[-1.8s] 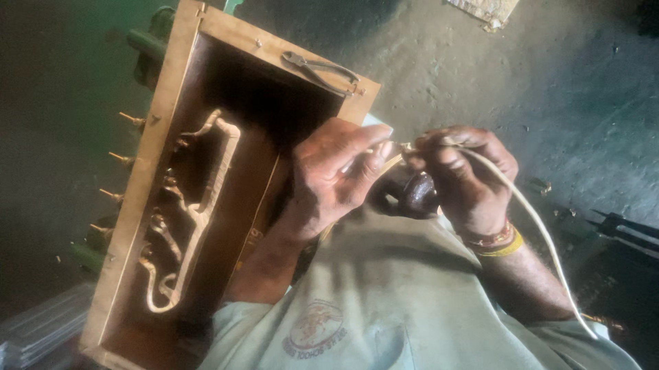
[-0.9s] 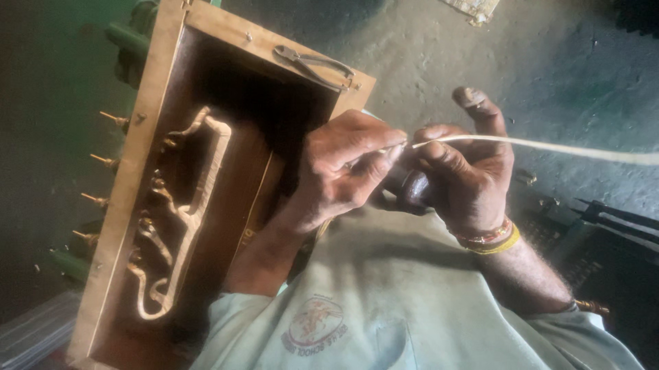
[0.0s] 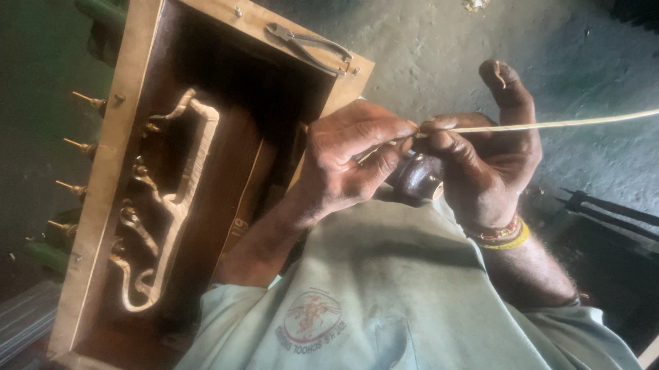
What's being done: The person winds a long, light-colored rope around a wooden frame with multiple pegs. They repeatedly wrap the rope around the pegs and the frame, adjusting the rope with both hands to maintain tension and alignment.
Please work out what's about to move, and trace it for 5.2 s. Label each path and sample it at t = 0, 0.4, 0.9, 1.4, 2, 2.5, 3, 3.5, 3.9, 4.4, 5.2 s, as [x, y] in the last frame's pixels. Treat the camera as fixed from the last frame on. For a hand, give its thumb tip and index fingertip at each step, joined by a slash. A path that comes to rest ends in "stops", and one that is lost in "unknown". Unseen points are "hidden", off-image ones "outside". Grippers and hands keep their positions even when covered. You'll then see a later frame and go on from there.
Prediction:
cream insulating sleeve cord: [515, 127] [513, 128] [494, 95] [483, 90] [487, 104] [447, 127] [421, 92] [383, 49] [371, 24] [357, 21] [327, 20]
left hand: [409, 148]/[412, 127] [402, 143]/[405, 122] [386, 137]/[390, 118] [382, 136]/[386, 117] [374, 129]/[377, 112] [374, 124]/[349, 78] [341, 96]/[290, 20] [304, 105]/[287, 68] [285, 90]/[289, 86] [286, 89]/[288, 85] [285, 101]/[287, 96]
right hand: [441, 133]/[492, 72] [441, 138]/[514, 55] [435, 124]/[479, 48] [421, 117]/[466, 59] [404, 122]/[477, 49] [402, 116]/[476, 50] [377, 91]/[441, 2] [305, 100]/outside [249, 119]/[251, 17] [265, 82]/[256, 82] [246, 52]/[236, 33]

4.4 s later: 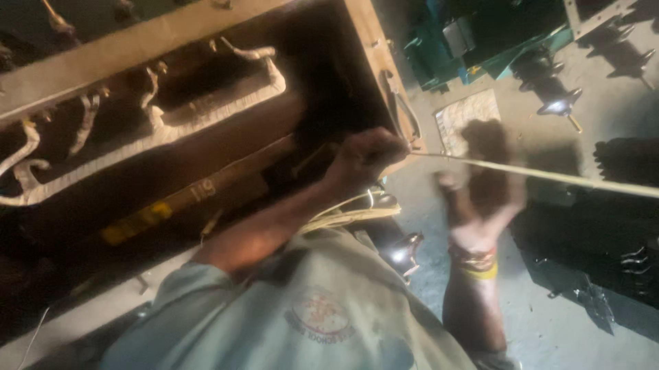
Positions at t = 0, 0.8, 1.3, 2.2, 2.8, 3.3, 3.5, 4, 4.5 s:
cream insulating sleeve cord: [494, 166] [488, 155] [425, 151] [453, 161] [483, 179] [470, 179] [470, 180] [452, 168] [411, 171]
left hand: [402, 156]/[404, 153] [372, 152]/[375, 149] [370, 153]/[379, 153] [374, 153]/[379, 152] [372, 156]/[378, 154] [372, 154]/[377, 151] [371, 153]/[377, 150] [359, 158]/[368, 154] [365, 160]/[370, 157]
right hand: [455, 168]/[450, 163] [456, 141]/[455, 124] [446, 157]/[443, 146] [466, 162]/[466, 154] [450, 162]/[456, 166] [403, 178]/[421, 139] [453, 172]/[455, 162] [436, 202]/[447, 172] [400, 163]/[406, 162]

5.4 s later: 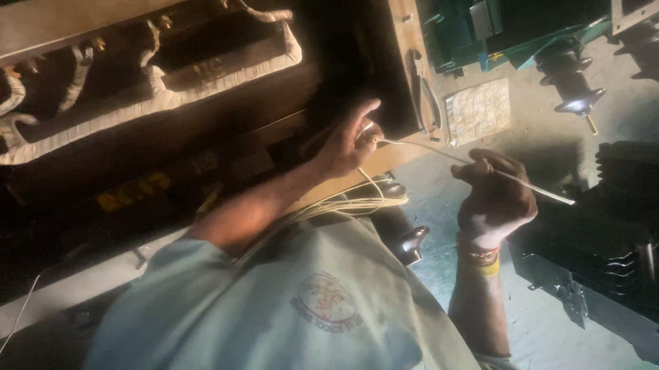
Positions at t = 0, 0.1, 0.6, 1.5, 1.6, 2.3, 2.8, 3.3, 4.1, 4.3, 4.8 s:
cream insulating sleeve cord: [443, 153] [440, 156] [422, 154] [418, 154] [412, 151] [409, 151] [397, 164] [383, 180] stops
cream insulating sleeve cord: hidden hidden hidden hidden hidden hidden hidden [470, 292] [220, 215] [200, 174] [245, 204]
thin copper lead wire: hidden hidden hidden hidden hidden hidden hidden hidden hidden [232, 196] [268, 225]
left hand: [373, 141]/[378, 101] [373, 141]/[378, 101] [373, 144]/[381, 107] [387, 151]/[391, 142] [387, 150]/[392, 143] [388, 154]/[393, 143] [419, 151]/[435, 117] outside/[300, 369] [232, 192]/[223, 176] [237, 190]/[231, 177] [259, 201]/[259, 180]
right hand: [482, 159]/[469, 162] [484, 158]/[464, 165] [449, 167]/[442, 163] [454, 165]/[458, 165] [450, 166]/[454, 168] [444, 167]/[449, 159] [443, 220]/[478, 162] [502, 333]/[483, 316] [203, 265]/[202, 237] [209, 213]/[198, 203] [257, 251]/[255, 252]

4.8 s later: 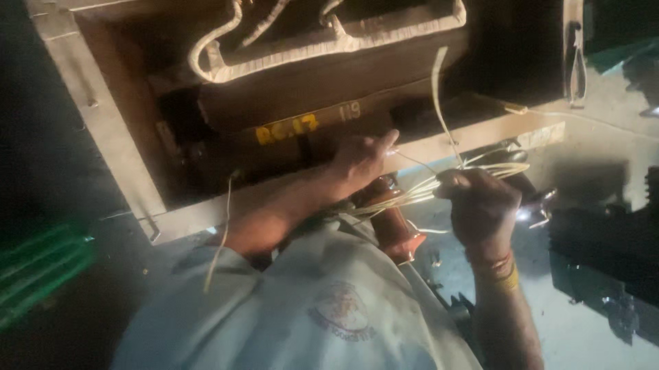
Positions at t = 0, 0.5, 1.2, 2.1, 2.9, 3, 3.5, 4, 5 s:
cream insulating sleeve cord: [445, 125] [447, 117] [454, 128] [432, 148] [427, 169] [428, 168] [438, 180] [448, 193] [439, 225]
thin copper lead wire: [422, 164] [420, 149] [436, 156] [444, 188] [446, 190] [446, 193] [451, 198] [447, 195] [504, 268]
left hand: [391, 152]/[394, 132] [366, 150]/[391, 138] [371, 143]/[391, 135] [368, 153]/[387, 113] [366, 150]/[379, 142] [368, 149]/[381, 142] [359, 150]/[375, 148] [359, 146]/[374, 144] [479, 263]/[488, 253]
right hand: [446, 171]/[442, 173] [438, 153]/[427, 146] [449, 150]/[442, 164] [467, 185]/[451, 172] [452, 187]/[435, 165] [459, 190]/[441, 169] [500, 210]/[498, 201] [524, 219]/[541, 193] [499, 269]/[537, 227]

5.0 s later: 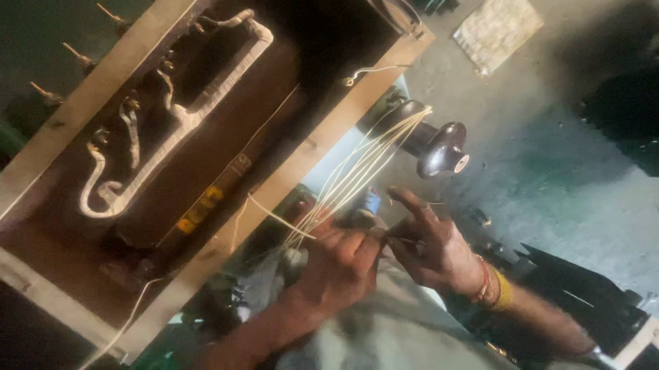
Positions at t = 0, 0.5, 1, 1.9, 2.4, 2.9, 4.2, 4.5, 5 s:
cream insulating sleeve cord: [304, 234] [407, 181] [344, 170] [391, 168] [421, 173] [384, 158] [414, 154] [423, 163] [501, 235]
metal cutting pliers: [396, 14] outside [387, 72] [401, 200] [422, 216] [448, 66] outside stops
left hand: [374, 246]/[379, 230] [376, 227]/[378, 228] [335, 224]/[340, 230] [380, 197]/[381, 199] [395, 221]/[411, 208] [371, 225]/[370, 205] [411, 176]/[415, 167] [430, 202]/[442, 193] [344, 319]/[358, 318]
right hand: [393, 242]/[395, 185] [375, 2]/outside outside [420, 215]/[418, 214] [428, 233]/[419, 208] [442, 81]/[438, 55] [421, 207]/[417, 212] [441, 220]/[421, 218] [520, 251]/[517, 238]

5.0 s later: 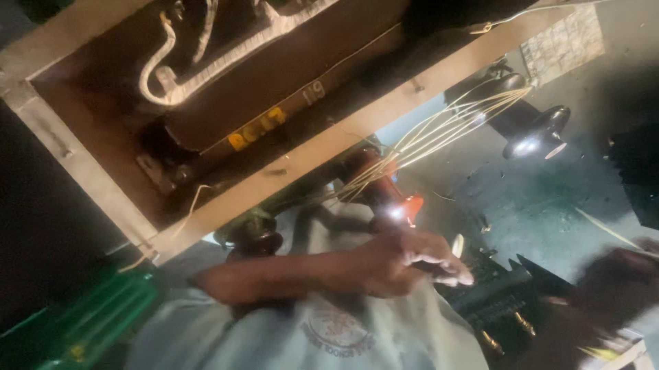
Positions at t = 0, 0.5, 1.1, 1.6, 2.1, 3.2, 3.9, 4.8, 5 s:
cream insulating sleeve cord: [613, 231] [425, 140] [591, 226] [556, 213] [550, 211] [527, 245] [472, 65] [459, 106] [456, 116]
thin copper lead wire: hidden [386, 223] [385, 157] [424, 178] [426, 181] hidden hidden hidden hidden
left hand: [440, 273]/[457, 275] [382, 246]/[370, 221] [368, 156]/[376, 134] [405, 193]/[413, 163] [413, 186]/[417, 166] [401, 167]/[409, 141] [352, 112]/[364, 109] [367, 123]/[368, 117] [366, 123]/[370, 118]
right hand: [632, 250]/[633, 237] [410, 260]/[405, 251] [524, 210]/[522, 206] [461, 192]/[520, 162] [462, 210]/[495, 169] [438, 160]/[450, 150] [377, 110]/[387, 96] [386, 94]/[393, 90] [381, 104]/[392, 81]

